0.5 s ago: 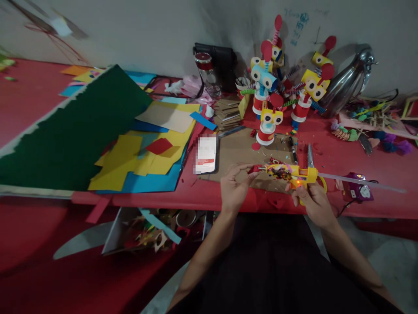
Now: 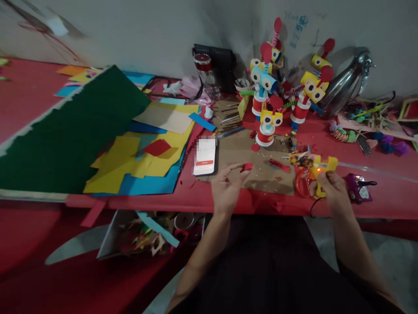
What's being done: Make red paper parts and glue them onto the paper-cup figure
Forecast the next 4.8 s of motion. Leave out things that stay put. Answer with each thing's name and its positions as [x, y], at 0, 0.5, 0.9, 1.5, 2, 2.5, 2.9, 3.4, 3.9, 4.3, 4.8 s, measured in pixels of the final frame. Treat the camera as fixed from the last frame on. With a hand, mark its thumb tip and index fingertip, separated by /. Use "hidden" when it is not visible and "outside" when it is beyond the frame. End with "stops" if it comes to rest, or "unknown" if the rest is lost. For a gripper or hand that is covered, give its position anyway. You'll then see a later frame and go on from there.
yellow hot glue gun: [315, 163] [325, 157] [329, 153] stops
red paper spring arm: [247, 167] [247, 146] [247, 131] hidden hidden hidden hidden [247, 130] [249, 130] stops

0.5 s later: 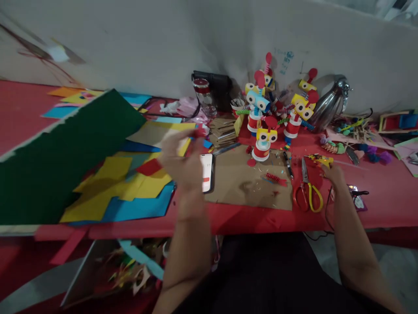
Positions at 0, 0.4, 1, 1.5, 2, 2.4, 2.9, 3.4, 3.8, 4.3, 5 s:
red paper spring arm: [244, 162] [244, 148] hidden hidden hidden hidden [244, 146] [246, 147] [247, 147] [248, 148] [243, 149]

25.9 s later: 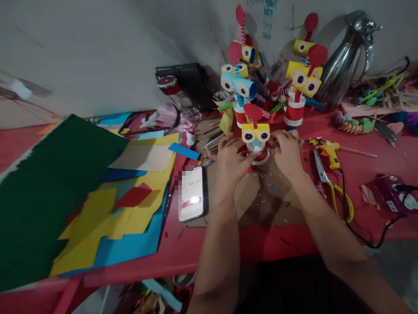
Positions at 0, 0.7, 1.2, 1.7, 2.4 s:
red paper spring arm: [274, 143] [272, 143] [277, 141] [287, 143] [290, 164]
right hand: [275, 143]/[267, 140] [277, 141]/[266, 140] [280, 138]/[273, 129] [294, 138]/[293, 128] [298, 156]/[302, 150]

